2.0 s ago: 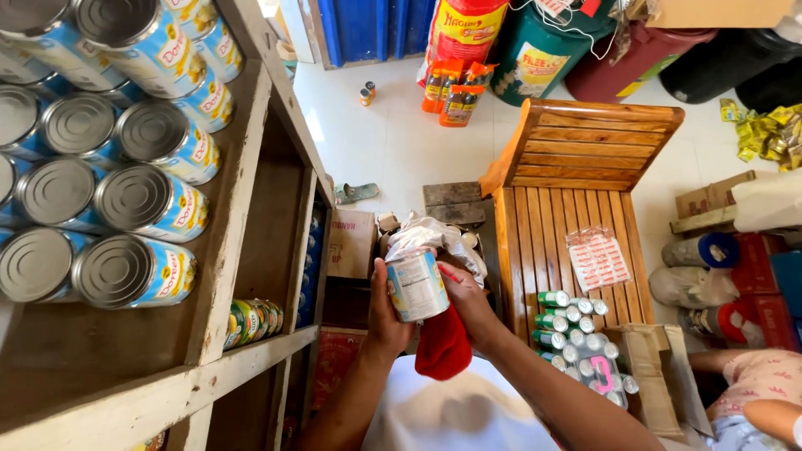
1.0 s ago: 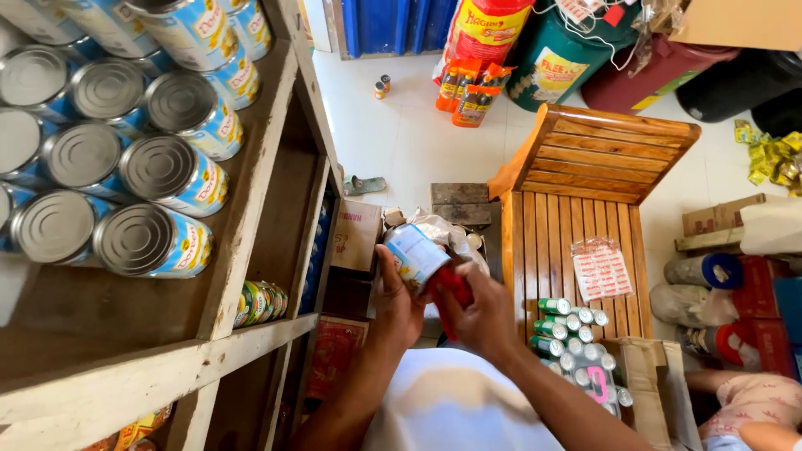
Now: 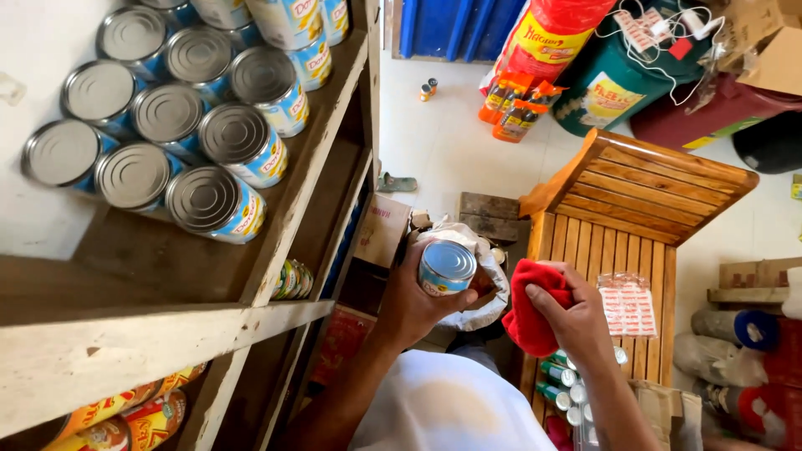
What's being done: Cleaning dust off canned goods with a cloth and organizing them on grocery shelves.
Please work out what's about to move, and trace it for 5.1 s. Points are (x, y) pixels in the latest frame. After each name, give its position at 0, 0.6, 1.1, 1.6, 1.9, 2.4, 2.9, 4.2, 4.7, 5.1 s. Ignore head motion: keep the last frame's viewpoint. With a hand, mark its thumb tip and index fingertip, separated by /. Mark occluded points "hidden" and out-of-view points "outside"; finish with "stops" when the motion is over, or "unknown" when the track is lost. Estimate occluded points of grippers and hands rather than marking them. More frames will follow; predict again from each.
blue Doreen milk can: (446, 269) (450, 283) (447, 287) (432, 285) (434, 289) (428, 302) hidden hidden (445, 323) (439, 310)
red cloth: (535, 307) (497, 260) (466, 270) (456, 282) (454, 285) (447, 301) (455, 301) (454, 308) (474, 292) (483, 290)
left hand: (482, 304)/(448, 247) (472, 306)/(443, 250) (460, 307)/(445, 251) (448, 301)/(428, 246) (441, 308)/(429, 259) (445, 333)/(434, 286) (427, 310)/(431, 270) (455, 336)/(438, 250) (458, 358)/(438, 265) (456, 340)/(426, 248)
right hand: (516, 289)/(521, 270) (506, 249)/(505, 223) (468, 275)/(459, 247) (447, 285)/(448, 239) (452, 281)/(448, 250) (438, 314)/(437, 274) (449, 286)/(442, 281) (440, 303)/(439, 292) (487, 289)/(459, 280) (517, 264)/(478, 274)

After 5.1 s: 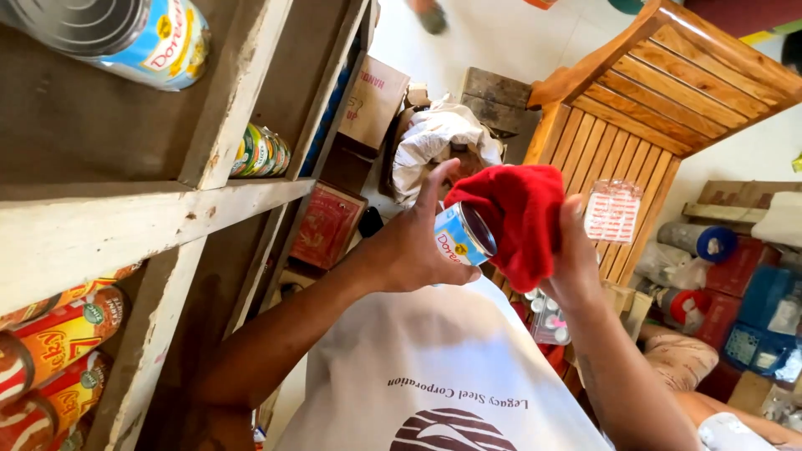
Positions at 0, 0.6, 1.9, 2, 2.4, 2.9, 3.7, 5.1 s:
blue Doreen milk can: (461, 237) (449, 235) (462, 254) (464, 251) (454, 254) (455, 248) (446, 245) (426, 201)
red cloth: (518, 218) (474, 229) (510, 219) (520, 219) (517, 225) (512, 252) (482, 263) (525, 257)
left hand: (476, 277)/(458, 155) (462, 272)/(468, 151) (472, 308)/(472, 166) (471, 304)/(468, 162) (463, 291)/(468, 173) (461, 296)/(477, 183) (448, 273)/(475, 211) (399, 188)/(432, 182)
right hand: (573, 196)/(514, 197) (460, 226)/(456, 202) (542, 239)/(489, 199) (560, 231)/(509, 195) (551, 225)/(517, 197) (503, 286)/(494, 229) (462, 301)/(453, 265) (507, 271)/(513, 226)

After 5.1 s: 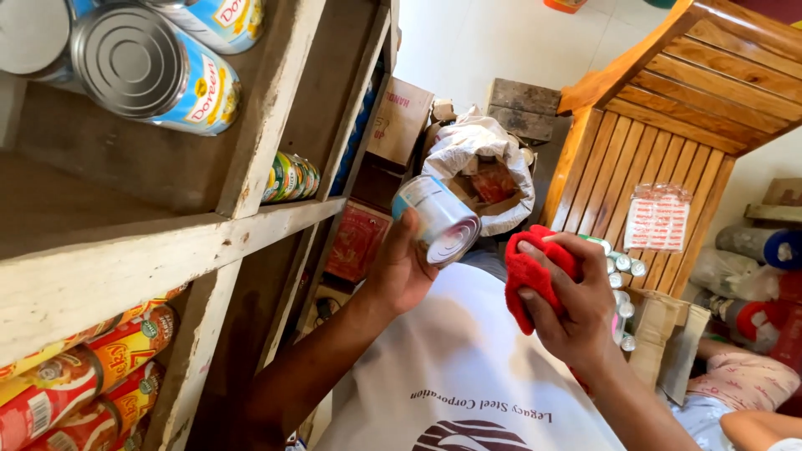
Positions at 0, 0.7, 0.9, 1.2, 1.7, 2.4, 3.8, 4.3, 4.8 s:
blue Doreen milk can: (436, 219) (459, 228) (453, 221) (459, 221) (460, 228) (470, 252) (470, 249) (469, 255) (468, 244)
red cloth: (534, 272) (510, 236) (498, 260) (498, 235) (557, 252) (501, 242) (493, 262) (516, 248) (481, 284)
left hand: (409, 208)/(442, 200) (435, 204)/(474, 222) (425, 197)/(465, 211) (443, 207)/(467, 218) (441, 211)/(470, 194) (461, 210)/(488, 205) (448, 203)/(482, 207) (453, 205)/(488, 222) (456, 199)/(480, 228)
right hand: (517, 286)/(520, 241) (494, 244)/(489, 231) (473, 268)/(465, 264) (480, 252)/(475, 241) (548, 266)/(571, 223) (495, 248)/(480, 233) (485, 275)/(476, 265) (500, 244)/(497, 229) (474, 283)/(465, 272)

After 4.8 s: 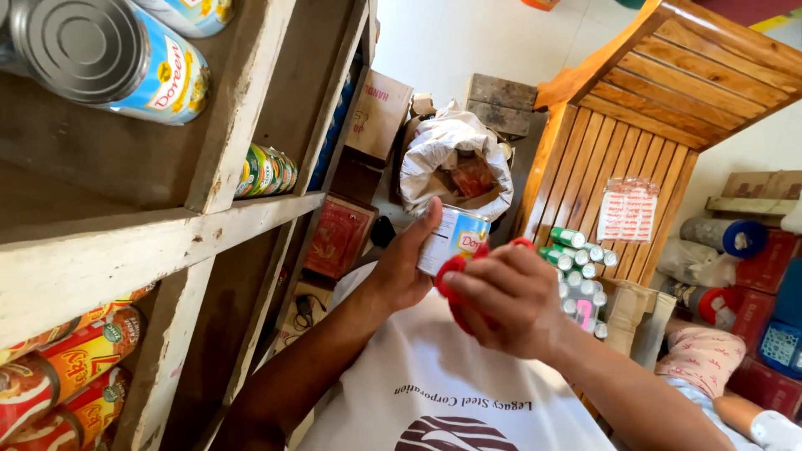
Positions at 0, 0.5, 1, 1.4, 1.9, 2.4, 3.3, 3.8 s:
red cloth: (467, 283) (475, 242) (456, 256) (464, 279) (473, 289) (508, 229) (472, 273) (487, 272)
left hand: (440, 198)/(465, 227) (438, 204)/(466, 225) (426, 199)/(454, 216) (432, 196)/(463, 214) (430, 190)/(470, 221) (434, 208)/(468, 219) (441, 208)/(474, 213) (426, 207)/(463, 195)
right hand: (460, 282)/(451, 271) (469, 245)/(462, 239) (461, 261)/(449, 255) (460, 272)/(453, 263) (466, 278)/(464, 266) (497, 211)/(501, 209) (465, 274)/(463, 264) (478, 264)/(492, 250)

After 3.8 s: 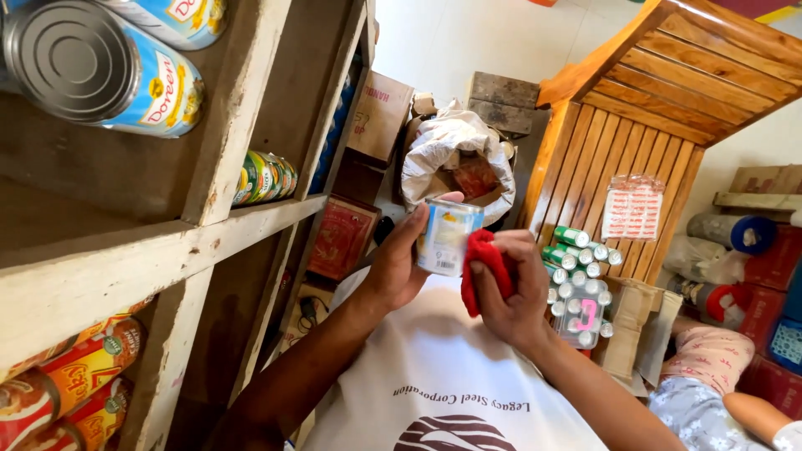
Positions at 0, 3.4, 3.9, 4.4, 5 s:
blue Doreen milk can: (449, 237) outside outside outside hidden
red cloth: (484, 268) hidden hidden hidden (602, 246)
left hand: (422, 205)/(458, 192) outside (457, 251)/(446, 223) (481, 284)/(464, 285) (440, 270)/(434, 271)

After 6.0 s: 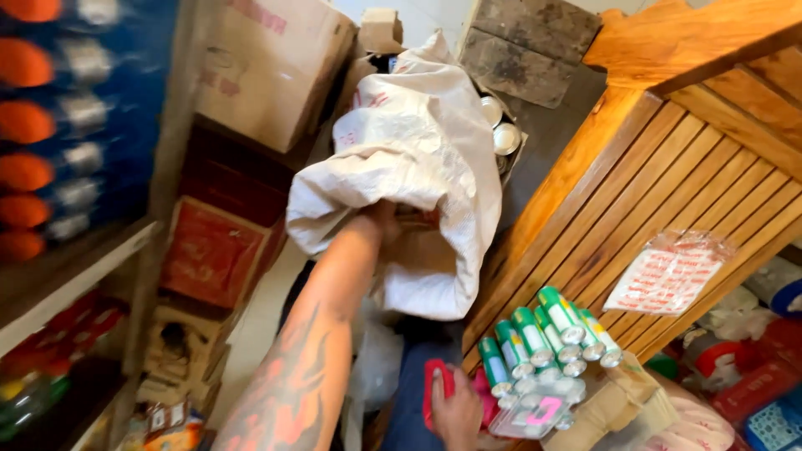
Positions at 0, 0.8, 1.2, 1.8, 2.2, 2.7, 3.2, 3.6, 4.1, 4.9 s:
red cloth: (436, 392) (439, 361) (352, 439) outside outside outside outside outside outside outside
blue Doreen milk can: hidden (404, 240) (230, 446) outside outside outside outside outside outside outside
left hand: (411, 195)/(417, 195) (412, 248)/(401, 226) outside/(219, 422) outside outside outside outside outside outside outside
right hand: (437, 376)/(447, 369) (441, 339)/(447, 337) (336, 416)/(334, 395) outside outside outside outside outside outside outside

